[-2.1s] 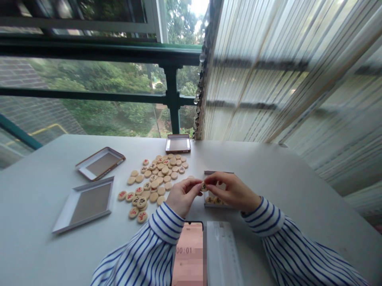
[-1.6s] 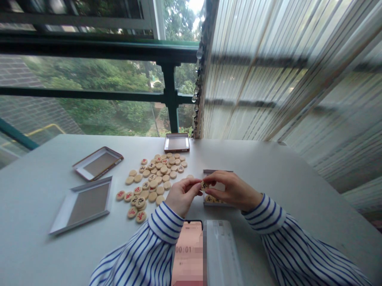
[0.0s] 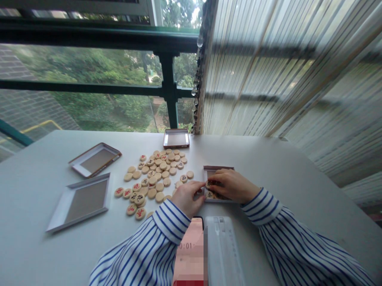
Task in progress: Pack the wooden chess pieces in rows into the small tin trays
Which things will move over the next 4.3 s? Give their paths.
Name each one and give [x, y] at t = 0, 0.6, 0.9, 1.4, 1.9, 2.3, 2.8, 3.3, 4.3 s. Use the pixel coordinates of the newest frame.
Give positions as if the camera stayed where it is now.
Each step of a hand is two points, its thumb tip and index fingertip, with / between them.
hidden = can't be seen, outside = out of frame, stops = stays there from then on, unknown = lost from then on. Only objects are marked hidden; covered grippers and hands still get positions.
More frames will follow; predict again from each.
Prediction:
left hand: [203, 197]/[209, 185] [204, 198]/[210, 185] [204, 198]/[209, 186] [204, 198]/[208, 185] [204, 197]/[208, 185] [204, 197]/[208, 185] [204, 198]/[208, 185] [204, 198]/[208, 185] [186, 173]/[187, 169]
right hand: [209, 187]/[208, 185] [211, 187]/[208, 185] [212, 188]/[207, 186] [212, 189]/[207, 186] [213, 188]/[207, 186] [212, 189]/[207, 186] [212, 189]/[207, 186] [213, 188]/[208, 185] [222, 179]/[217, 176]

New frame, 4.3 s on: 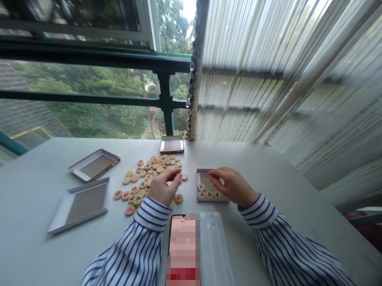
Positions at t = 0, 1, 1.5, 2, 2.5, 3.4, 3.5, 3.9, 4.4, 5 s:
left hand: [181, 174]/[182, 171] [152, 176]/[152, 172] [145, 173]/[145, 171] [135, 171]/[135, 168] [133, 171]/[133, 168] [136, 176]/[139, 169] [135, 176]/[139, 170] [136, 177]/[141, 172] stops
right hand: [213, 179]/[208, 177] [224, 190]/[220, 185] [223, 191]/[219, 187] [223, 192]/[219, 188] [222, 192]/[218, 188] [194, 179]/[192, 179] [184, 177]/[182, 177] [156, 176]/[157, 175] [148, 176]/[149, 174] [148, 178]/[151, 174]

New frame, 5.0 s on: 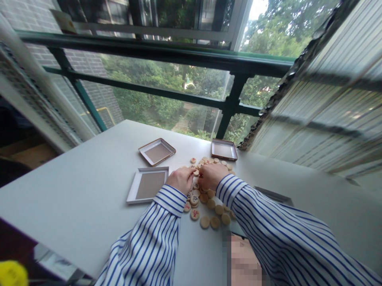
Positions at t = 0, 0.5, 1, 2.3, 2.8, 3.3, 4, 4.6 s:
round wooden chess piece with black character: hidden [201, 167] [202, 171] [205, 174] [215, 179] [238, 188] [272, 194] [270, 202]
left hand: [193, 174]/[197, 171] [194, 174]/[198, 168] [200, 172]/[200, 169] [205, 175]/[203, 170] [216, 182]/[212, 174] [240, 191]/[234, 181] [276, 197]/[268, 188] [273, 206]/[267, 197]
right hand: [201, 179]/[202, 175] [203, 174]/[202, 167] [200, 175]/[200, 166] [244, 187]/[242, 176] [270, 198]/[265, 186] [287, 205]/[278, 195] [299, 210]/[291, 204] [290, 213]/[283, 206]

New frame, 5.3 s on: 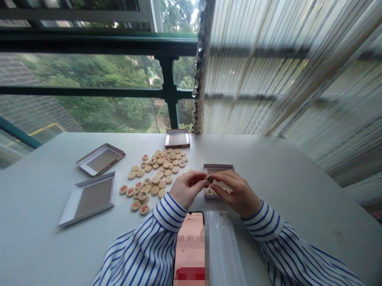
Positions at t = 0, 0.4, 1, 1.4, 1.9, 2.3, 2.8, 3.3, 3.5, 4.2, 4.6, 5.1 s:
round wooden chess piece with black character: [209, 180] [210, 181] [212, 180] [215, 176] [217, 176] [217, 177] [216, 179] stops
left hand: [210, 183]/[209, 177] [210, 183]/[210, 178] [207, 183]/[207, 177] [203, 186]/[207, 180] [206, 193]/[210, 183] [204, 194]/[210, 183] [204, 194]/[209, 185] stops
right hand: [214, 186]/[209, 177] [213, 188]/[209, 178] [215, 186]/[212, 178] [218, 182]/[216, 174] [221, 182]/[217, 175] [220, 182]/[217, 176] [218, 182]/[215, 178] [217, 182]/[215, 180] [217, 182]/[215, 180] [219, 181]/[215, 179] [218, 183]/[214, 181] [218, 184]/[215, 182]

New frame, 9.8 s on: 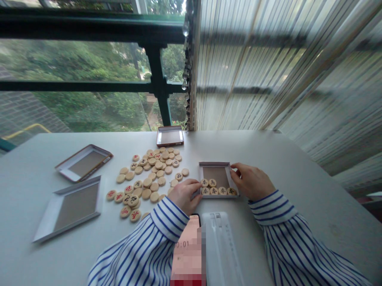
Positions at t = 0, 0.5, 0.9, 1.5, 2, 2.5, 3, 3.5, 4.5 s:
left hand: [200, 195]/[205, 187] [200, 195]/[204, 186] [201, 194]/[204, 186] [209, 196]/[212, 186] [210, 196]/[213, 189] [210, 195]/[213, 189] [207, 191]/[210, 183] [200, 187]/[201, 181] [201, 189]/[202, 183]
right hand: [232, 171]/[231, 169] [232, 172]/[229, 168] [226, 178]/[221, 177] [224, 192]/[215, 191] [225, 193]/[215, 193] [225, 193]/[216, 193] [225, 190]/[217, 188] [231, 173]/[229, 169] [224, 188]/[221, 188]

